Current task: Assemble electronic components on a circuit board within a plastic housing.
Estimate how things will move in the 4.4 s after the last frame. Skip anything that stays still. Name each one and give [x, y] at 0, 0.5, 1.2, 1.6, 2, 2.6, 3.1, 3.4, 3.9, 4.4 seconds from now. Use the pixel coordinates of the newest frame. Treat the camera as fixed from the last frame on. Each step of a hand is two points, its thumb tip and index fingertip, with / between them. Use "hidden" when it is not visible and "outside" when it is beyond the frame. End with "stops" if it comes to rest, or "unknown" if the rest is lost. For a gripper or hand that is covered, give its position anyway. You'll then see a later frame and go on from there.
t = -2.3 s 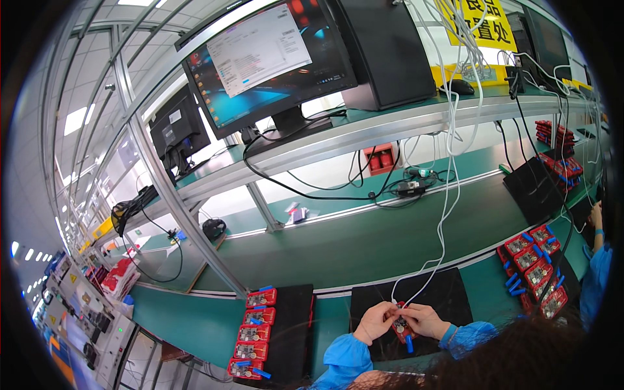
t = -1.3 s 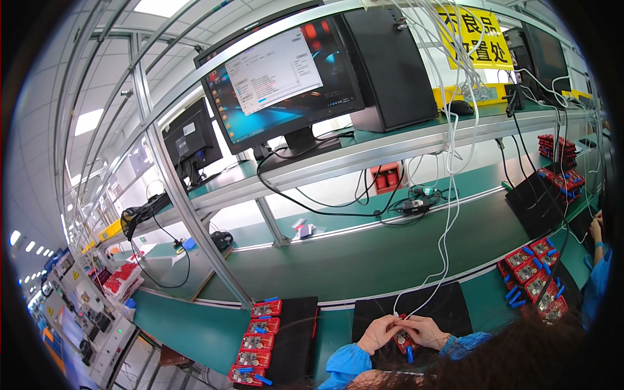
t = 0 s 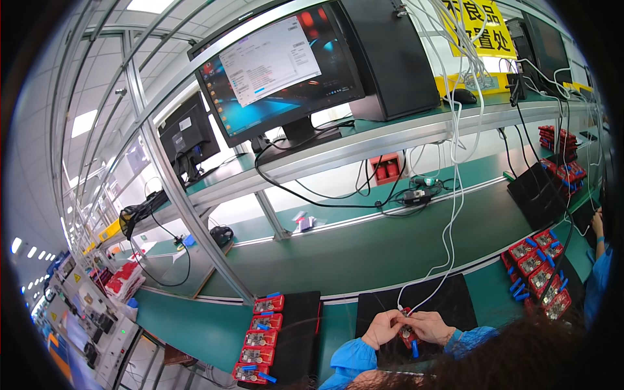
white cable with small test connector: [452, 253] [448, 254] [440, 259] [437, 274] [439, 269] [461, 256] [455, 251] stops
right hand: [412, 327]/[399, 319] [409, 323]/[407, 319] stops

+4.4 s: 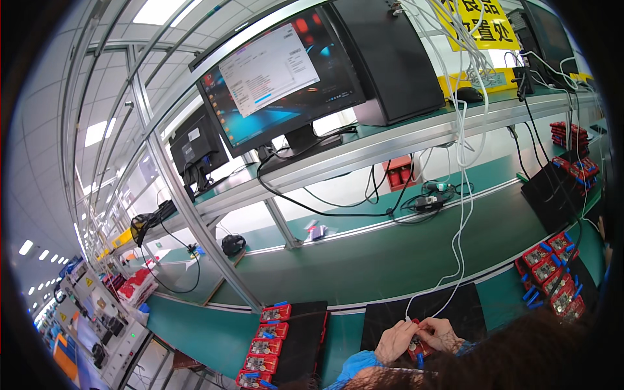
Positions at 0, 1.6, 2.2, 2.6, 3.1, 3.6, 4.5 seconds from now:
red housing with circuit board and blue battery: [417, 345] [407, 338] [475, 298] stops
red housing with circuit board and blue battery: [570, 314] [570, 314] [570, 314] [570, 314] [571, 315] [572, 309] [423, 342]
white USB cable: [455, 253] [447, 269] [439, 264] [436, 269] [435, 272] [437, 271] [435, 280]
white cable with small test connector: [463, 258] [474, 251] [474, 251] [474, 251] [474, 251] [474, 251] [466, 256]
left hand: [411, 334]/[414, 329] [397, 323]/[404, 320] [397, 323]/[398, 318] [391, 325]/[394, 319] [386, 327]/[393, 322] [388, 329]/[394, 321] [417, 360]/[418, 328]
right hand: [416, 332]/[419, 327] [411, 359]/[420, 333] [466, 319]/[485, 295] [528, 323]/[532, 298] [557, 336]/[582, 294] [559, 333]/[585, 285] [437, 324]/[448, 317]

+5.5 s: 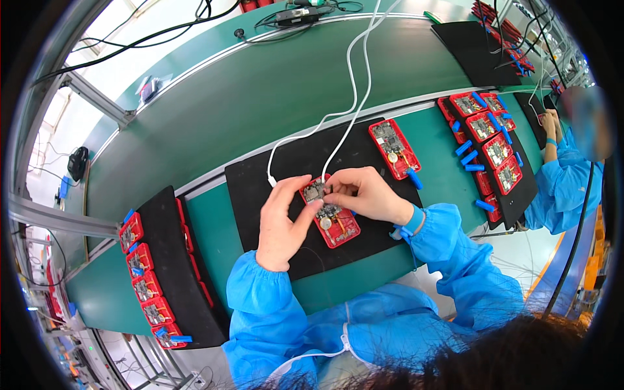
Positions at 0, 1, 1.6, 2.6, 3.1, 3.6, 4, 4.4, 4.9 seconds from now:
white cable with small test connector: [363, 100] [362, 111] [350, 118] [351, 124] [352, 123] [354, 124] stops
left hand: [324, 211]/[311, 178] [320, 203]/[318, 196] [319, 205]/[315, 201] stops

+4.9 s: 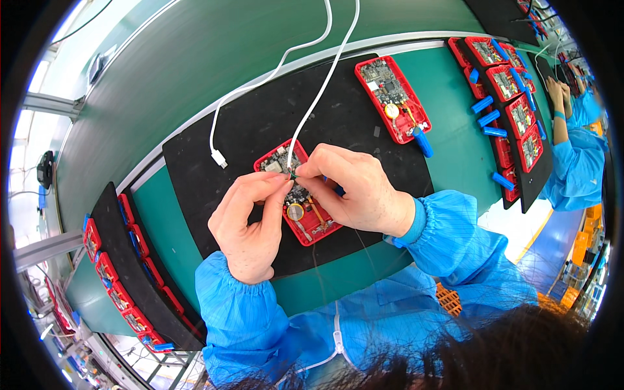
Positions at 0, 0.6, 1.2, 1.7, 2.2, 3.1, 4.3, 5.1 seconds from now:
white USB cable: [289, 50] [289, 50] [289, 50] [289, 50] [294, 54] [358, 61] [360, 64] [366, 5]
white cable with small test connector: [336, 60] [355, 63] [350, 67] [352, 57] [356, 38] [394, 58] [388, 59] [392, 17]
left hand: [283, 186]/[277, 183] [285, 183]/[285, 177] [281, 183]/[273, 168] [225, 163]/[219, 145] [219, 142]/[216, 139] [275, 116]/[271, 120] [279, 156]/[284, 138] [284, 147]/[285, 130]
right hand: [305, 182]/[307, 178] [310, 185]/[300, 177] [306, 185]/[287, 178] [315, 180]/[287, 179] [313, 187]/[289, 186] [318, 183]/[293, 180] [320, 184]/[296, 181] [309, 179]/[296, 178]

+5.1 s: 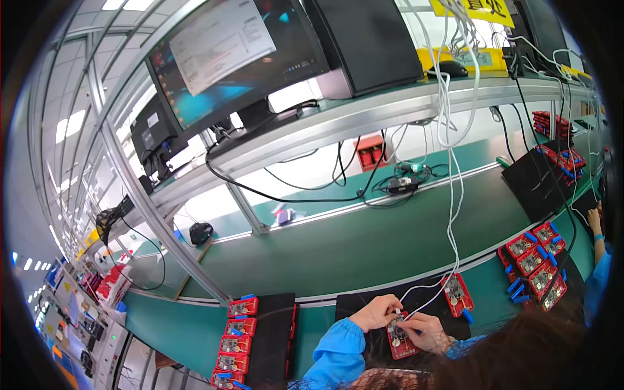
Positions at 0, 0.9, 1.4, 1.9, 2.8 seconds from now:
red housing with circuit board and blue battery: [402, 335] [401, 332] [399, 332] [400, 332] [394, 324]
white USB cable: [450, 239] [447, 235] [447, 231] [444, 234] [437, 232]
white cable with small test connector: [455, 249] [453, 246] [453, 242] [452, 247] [447, 238]
left hand: [396, 316]/[400, 307] [395, 312]/[400, 303] [394, 312]/[399, 303] [394, 311]/[397, 302] [391, 302]/[395, 299]
right hand: [405, 329]/[400, 325] [401, 323]/[399, 320] [402, 322]/[399, 319] [400, 321]/[397, 318] [426, 308]/[421, 291]

